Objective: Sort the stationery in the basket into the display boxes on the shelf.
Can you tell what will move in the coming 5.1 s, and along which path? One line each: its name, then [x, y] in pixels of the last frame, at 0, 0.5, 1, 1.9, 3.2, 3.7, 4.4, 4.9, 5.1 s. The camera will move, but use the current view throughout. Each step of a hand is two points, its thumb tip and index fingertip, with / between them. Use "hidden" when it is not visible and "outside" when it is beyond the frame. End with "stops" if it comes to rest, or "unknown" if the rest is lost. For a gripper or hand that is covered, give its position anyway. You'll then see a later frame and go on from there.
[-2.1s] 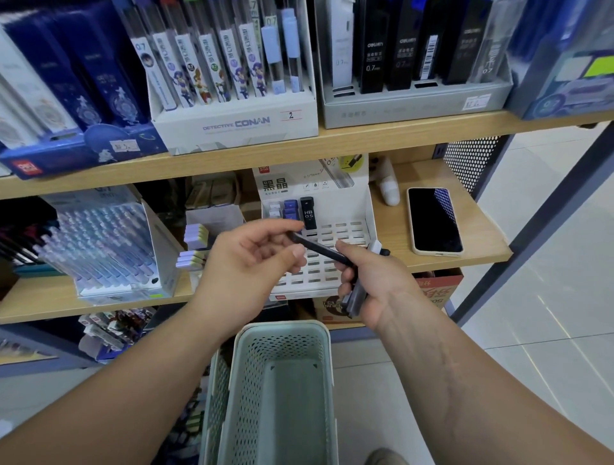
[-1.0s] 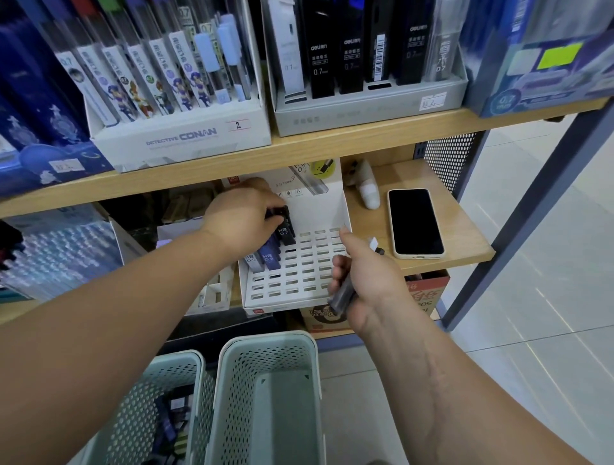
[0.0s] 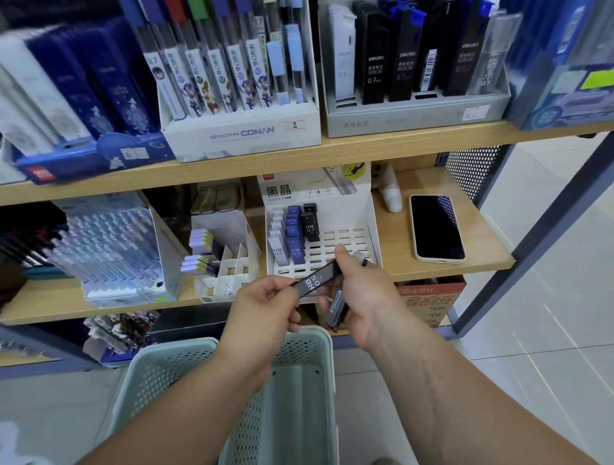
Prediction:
black pencil lead case: [317, 279] [310, 234] stops
translucent grey pencil lead case: [338, 305] [358, 309] [373, 298] [356, 267] [269, 268] [275, 253] [278, 258] stops
black pencil lead case: hidden hidden hidden hidden [335, 304] [364, 272] [331, 244] [333, 225] [336, 227]
left hand: [293, 293]/[304, 290] [291, 213]/[296, 208] [312, 208]/[312, 202] [351, 279]/[346, 278] [267, 262]/[266, 245] [268, 245]/[265, 237] [275, 248]/[274, 238] [268, 261]/[274, 233] [265, 258]/[273, 231]
right hand: [335, 244]/[323, 262] [350, 247]/[341, 261] [378, 238]/[365, 250] [367, 220]/[341, 246] [314, 252]/[303, 275] [369, 232]/[344, 249] [337, 248]/[334, 249] [334, 228]/[334, 222] [345, 217]/[342, 214]

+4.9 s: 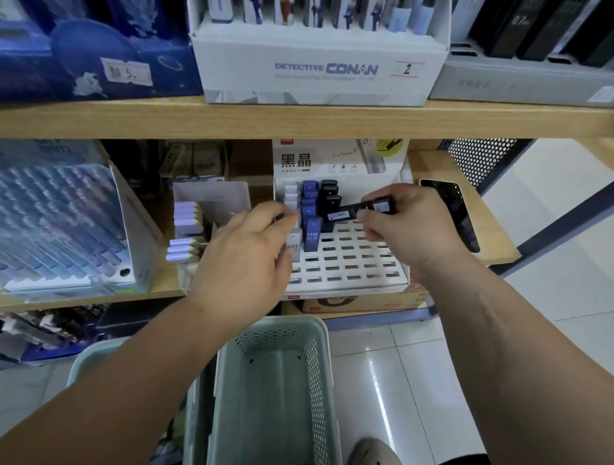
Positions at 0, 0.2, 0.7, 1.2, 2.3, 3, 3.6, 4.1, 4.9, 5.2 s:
black pencil lead case: [360, 209] [360, 212] [357, 212] [362, 212] [335, 222] [331, 219] [331, 219] hidden hidden hidden
left hand: [285, 250]/[290, 215] [284, 247]/[289, 212] [286, 228]/[291, 213] [288, 220]/[291, 211] [286, 218]/[288, 206] [237, 287]/[240, 283] outside/[105, 437] outside/[161, 445] outside outside
right hand: [361, 213]/[362, 205] [374, 201]/[369, 196] [362, 202]/[369, 197] [378, 207]/[375, 190] [348, 206]/[336, 196] [323, 237]/[322, 238] [185, 429]/[213, 385] [195, 438]/[211, 366] [190, 436]/[203, 367] [191, 435]/[205, 367]

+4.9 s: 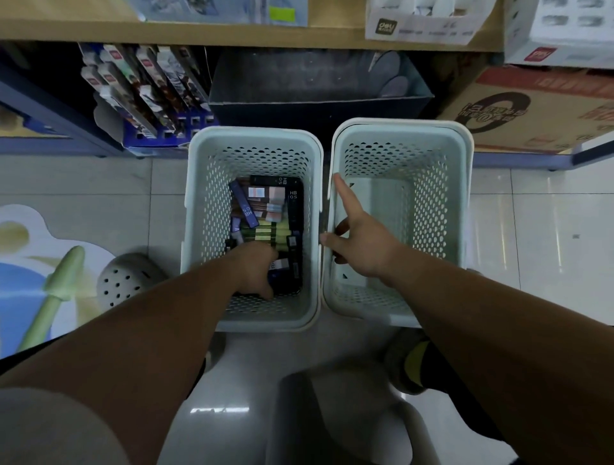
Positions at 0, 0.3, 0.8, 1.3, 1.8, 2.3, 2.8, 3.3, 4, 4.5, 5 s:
bunch of blue and black lead cases: [275, 273] [273, 265] [265, 245] [173, 194] [129, 204] [137, 202] [135, 197] [137, 206] [144, 208] [150, 212] [113, 204]
left hand: [269, 296]/[264, 276] [273, 290]/[263, 272] [289, 246]/[279, 242] [195, 177]/[224, 174] [151, 183]/[163, 179] [154, 186]/[164, 178] [151, 182]/[160, 175] [154, 194]/[162, 186] [160, 196]/[167, 188] [169, 200]/[176, 194] [134, 189]/[156, 180]
right hand: [321, 233]/[335, 169] [323, 232]/[338, 169] [331, 231]/[347, 168] [335, 205]/[344, 167] [246, 214]/[266, 205] [275, 212]/[299, 202] [270, 222]/[298, 212] [272, 214]/[291, 204] [275, 215]/[280, 216] [232, 213]/[255, 205] [232, 211]/[234, 212]

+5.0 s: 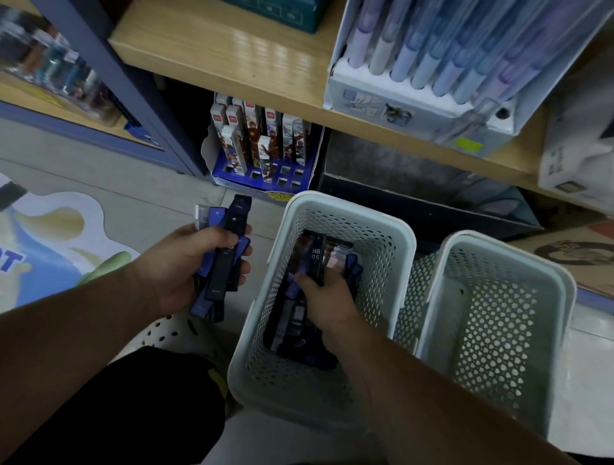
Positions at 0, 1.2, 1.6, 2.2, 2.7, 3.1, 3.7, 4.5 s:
bunch of blue and black lead cases: [221, 259] outside outside outside outside outside outside outside
black pencil lead case: [316, 260] hidden outside outside outside outside outside outside

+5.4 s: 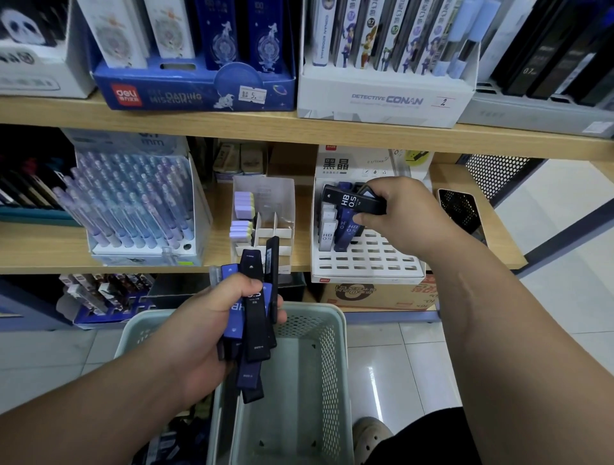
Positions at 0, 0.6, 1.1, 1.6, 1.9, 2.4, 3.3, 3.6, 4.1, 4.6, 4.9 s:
bunch of blue and black lead cases: [250, 316] [243, 317] [261, 324] [266, 323] [266, 324] [262, 322] [256, 315] [256, 314] [258, 316] stops
black pencil lead case: [353, 200] [356, 200] [388, 214] [385, 245] [403, 232] [387, 225] [370, 219] [366, 221] [359, 227] stops
black pencil lead case: hidden hidden [443, 287] [430, 261] [441, 255] [419, 248] [399, 211] [396, 212] [416, 224] [398, 234] [413, 252]
black pencil lead case: [272, 278] [264, 277] [283, 285] [287, 284] [288, 286] [284, 284] [276, 276] [277, 275] [279, 277] [283, 281] [284, 280]
left hand: [261, 287]/[281, 298] [254, 288]/[276, 298] [273, 294]/[288, 301] [277, 294]/[291, 304] [284, 294]/[290, 300] [273, 292]/[291, 303] [267, 283]/[287, 295] [262, 283]/[278, 294] [270, 286]/[288, 297] [276, 291]/[290, 300] [274, 290]/[290, 300]
right hand: [359, 217]/[369, 217] [351, 216]/[360, 215] [390, 199]/[393, 246] [390, 240]/[393, 243] [399, 237]/[399, 228] [387, 226]/[393, 195] [376, 208]/[373, 192] [374, 211]/[367, 195] [420, 189]/[405, 186] [408, 207]/[396, 201] [397, 208]/[384, 207]

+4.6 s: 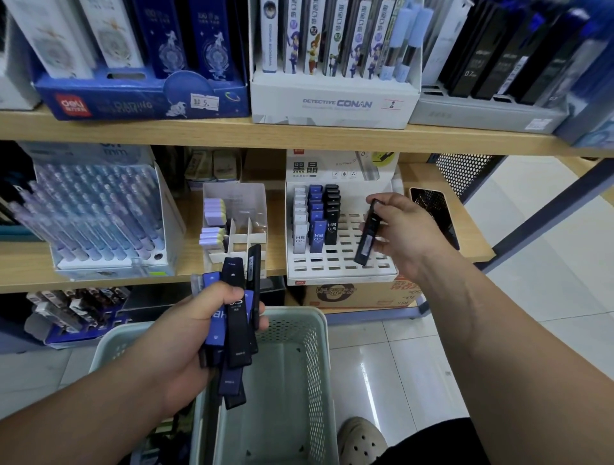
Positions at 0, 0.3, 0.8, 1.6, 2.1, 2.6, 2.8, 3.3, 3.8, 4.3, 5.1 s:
black pencil lead case: [368, 233] [383, 250] [366, 231] [337, 236] [336, 238] [335, 232] [335, 232] [335, 232] [335, 232] [335, 232] hidden
black pencil lead case: [253, 285] [255, 284] [254, 284] [250, 283] [254, 284] [274, 280] [294, 246] [364, 224] [362, 235] [347, 235] hidden
left hand: [246, 295]/[262, 304] [244, 295]/[262, 304] [243, 294]/[261, 301] [240, 291]/[260, 299] [242, 295]/[261, 301] [249, 300]/[269, 292] [244, 293]/[258, 295] [249, 292]/[264, 298] [251, 294]/[264, 299] [248, 294]/[263, 300] [257, 297]/[269, 296]
right hand: [377, 206]/[365, 200] [366, 207]/[354, 208] [355, 204]/[354, 206] [340, 219]/[333, 211] [336, 224]/[336, 211] [271, 259]/[272, 270] [297, 228]/[286, 229] [373, 217]/[352, 220] [370, 229]/[363, 229] [356, 223]/[360, 216] [283, 238]/[297, 256]

